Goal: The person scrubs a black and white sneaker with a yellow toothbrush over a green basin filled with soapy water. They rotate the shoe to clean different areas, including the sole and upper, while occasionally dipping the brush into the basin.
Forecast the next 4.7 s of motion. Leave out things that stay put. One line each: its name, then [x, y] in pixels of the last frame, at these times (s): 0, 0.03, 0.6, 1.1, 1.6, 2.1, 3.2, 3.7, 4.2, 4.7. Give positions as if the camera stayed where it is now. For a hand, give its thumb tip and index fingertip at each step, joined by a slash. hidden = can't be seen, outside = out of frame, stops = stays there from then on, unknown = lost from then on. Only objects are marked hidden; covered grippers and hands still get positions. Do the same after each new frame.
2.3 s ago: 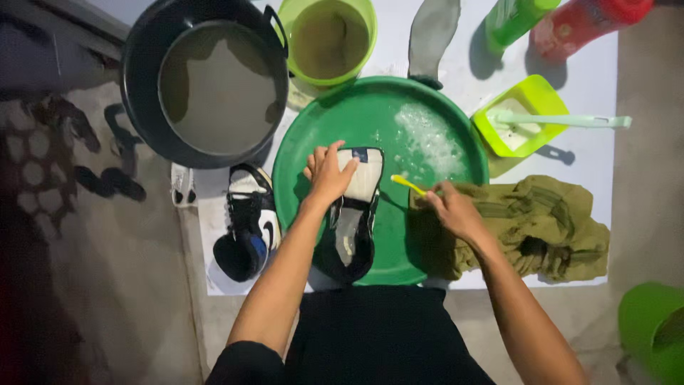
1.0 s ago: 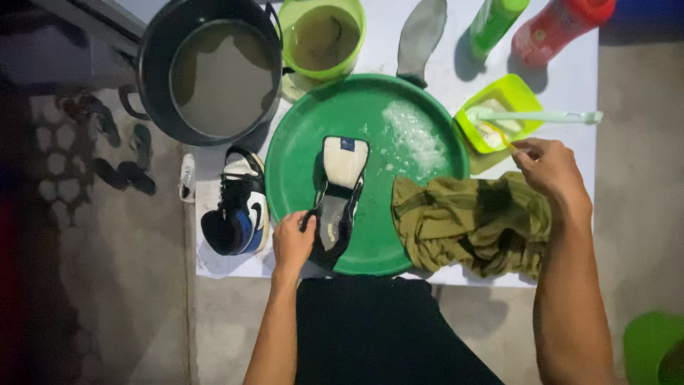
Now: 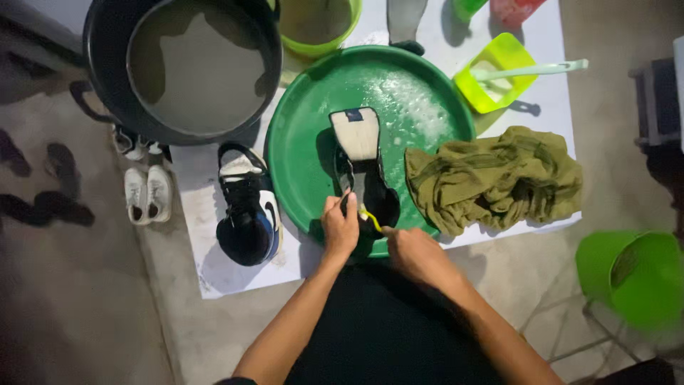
black and white sneaker with tongue pulled out: [362, 173] [363, 174] [363, 171] [364, 169] [365, 163] [364, 166] [383, 146] [389, 144] [385, 150] [377, 172]
yellow toothbrush: [376, 224] [377, 223] [372, 227] [373, 218] [373, 207] [377, 213] [408, 192] [496, 111] [505, 116] [393, 201]
left hand: [352, 197]/[350, 192] [353, 198]/[350, 192] [358, 189]/[354, 183] [359, 191]/[357, 183] [349, 180]/[349, 174] [351, 184]/[351, 177] [364, 164]/[363, 158] [368, 164]/[366, 159] [362, 168]/[363, 166] [359, 197]/[359, 187]
right hand: [384, 239]/[381, 232] [383, 239]/[380, 232] [386, 248]/[391, 247] [379, 234]/[387, 233] [366, 211]/[366, 209] [371, 210]/[376, 225] [404, 189]/[400, 186] [493, 106]/[491, 103] [520, 113]/[507, 113] [399, 197]/[396, 193]

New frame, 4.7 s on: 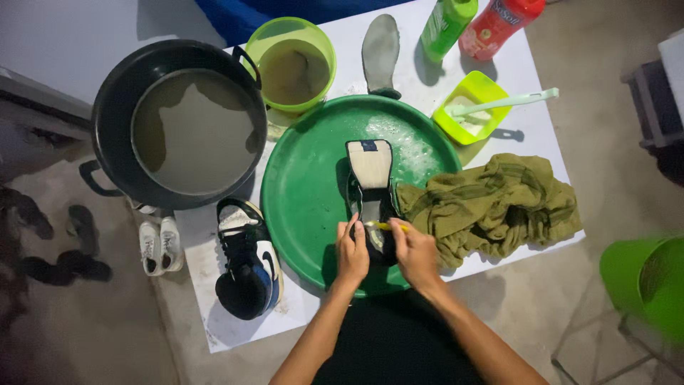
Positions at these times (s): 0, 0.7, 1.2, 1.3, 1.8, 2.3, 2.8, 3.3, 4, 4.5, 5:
yellow toothbrush: [389, 227] [381, 241] [376, 225] [367, 227] [371, 216] [368, 237] [367, 247] [369, 249] [368, 248] [372, 250] [373, 252]
left hand: [357, 224]/[358, 213] [357, 220]/[360, 206] [353, 223]/[357, 208] [351, 223]/[355, 207] [350, 223]/[356, 209] [351, 223]/[355, 210] [343, 226]/[350, 214] [342, 229]/[349, 216] [350, 222]/[354, 209] stops
right hand: [395, 223]/[391, 218] [376, 243]/[374, 233] [372, 230]/[369, 223] [371, 225]/[369, 218] [373, 215]/[368, 210] [366, 239]/[365, 228] [364, 251]/[363, 239] [367, 260]/[364, 247] [368, 257]/[364, 246] [372, 257]/[368, 246] [372, 260]/[368, 251]

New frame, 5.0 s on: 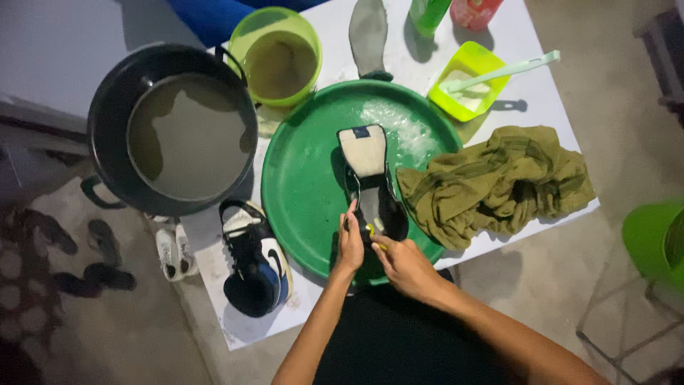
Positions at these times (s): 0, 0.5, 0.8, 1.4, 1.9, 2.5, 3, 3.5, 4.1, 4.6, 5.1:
yellow toothbrush: [376, 238] [384, 243] [387, 241] [383, 242] [387, 245] [390, 244] [395, 238] [480, 96] [474, 127] [382, 240] [373, 248]
right hand: [375, 246]/[371, 238] [377, 249]/[374, 241] [383, 248]/[380, 240] [383, 244]/[379, 239] [388, 246]/[384, 240] [389, 246]/[385, 240] [401, 241]/[393, 236] [479, 102]/[476, 94] [501, 133]/[485, 132] [384, 249]/[377, 238] [372, 262]/[368, 243]

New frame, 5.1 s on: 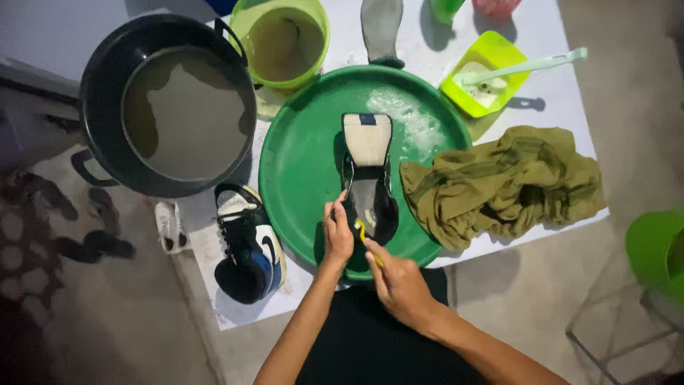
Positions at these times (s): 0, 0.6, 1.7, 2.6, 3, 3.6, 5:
black and white sneaker with tongue pulled out: [368, 178] [365, 182] [363, 184] [361, 183] [355, 184] [353, 185] [348, 190]
yellow toothbrush: [369, 245] [374, 271] [362, 241] [356, 225] [354, 213] [348, 206] [345, 205]
left hand: [337, 203]/[345, 192] [332, 207]/[342, 197] [330, 211]/[340, 199] [330, 215]/[339, 203] [327, 218]/[336, 207] [324, 221]/[333, 210] [331, 233]/[325, 217]
right hand: [368, 259]/[364, 239] [378, 294]/[373, 270] [358, 258]/[358, 237] [352, 236]/[350, 218] [350, 235]/[346, 223] [343, 230]/[341, 216] [337, 227]/[334, 217]

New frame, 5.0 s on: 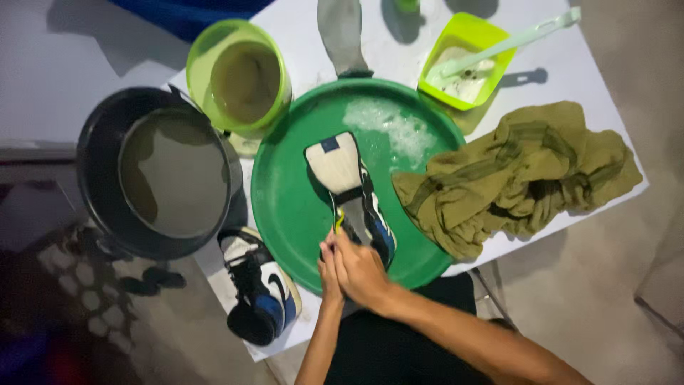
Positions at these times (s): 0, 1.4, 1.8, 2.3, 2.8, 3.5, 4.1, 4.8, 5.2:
black and white sneaker with tongue pulled out: [351, 199] [350, 200] [350, 200] [348, 201] [348, 200] [351, 199] [353, 200] [354, 193] [360, 182]
yellow toothbrush: [339, 226] [342, 245] [344, 256] [341, 252] [349, 251] [345, 251] [336, 262] [375, 228] [374, 211]
left hand: [341, 247]/[334, 231] [319, 244]/[333, 229] [321, 243]/[334, 226] [316, 244]/[331, 228] [318, 243]/[331, 231] [320, 242]/[338, 227] [320, 244]/[339, 216] [339, 227]/[334, 211] [353, 211]/[343, 192]
right hand: [334, 250]/[330, 240] [343, 282]/[339, 258] [342, 283]/[338, 260] [343, 285]/[343, 274] [345, 293]/[345, 278] [338, 294]/[338, 274] [337, 312]/[327, 278] [383, 241]/[377, 228] [384, 222]/[377, 209]

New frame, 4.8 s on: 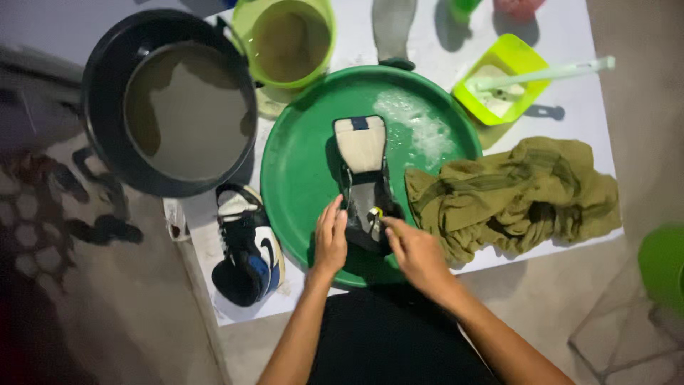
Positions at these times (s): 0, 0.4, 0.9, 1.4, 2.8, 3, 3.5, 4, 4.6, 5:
black and white sneaker with tongue pulled out: [366, 183] [371, 175] [371, 145] [371, 144] [372, 146] [373, 146] [369, 145] [357, 144] [347, 147] [350, 148]
yellow toothbrush: [383, 219] [386, 203] [370, 194] [367, 206] [364, 212] [360, 213] [361, 209] [357, 207] [345, 204] [342, 198]
left hand: [345, 212]/[341, 196] [359, 201]/[350, 180] [354, 160]/[347, 166] [347, 158]/[345, 177] [347, 155]/[345, 166] [347, 157]/[351, 178] [343, 152]/[342, 165] [320, 158]/[321, 157] [314, 157]/[339, 182] [318, 158]/[331, 165]
right hand: [388, 234]/[384, 220] [394, 215]/[390, 202] [374, 199]/[371, 190] [371, 212]/[363, 200] [367, 233]/[363, 217] [369, 240]/[363, 219] [371, 232]/[362, 212] [370, 232]/[358, 214] [360, 235]/[352, 217] [349, 231]/[346, 209]

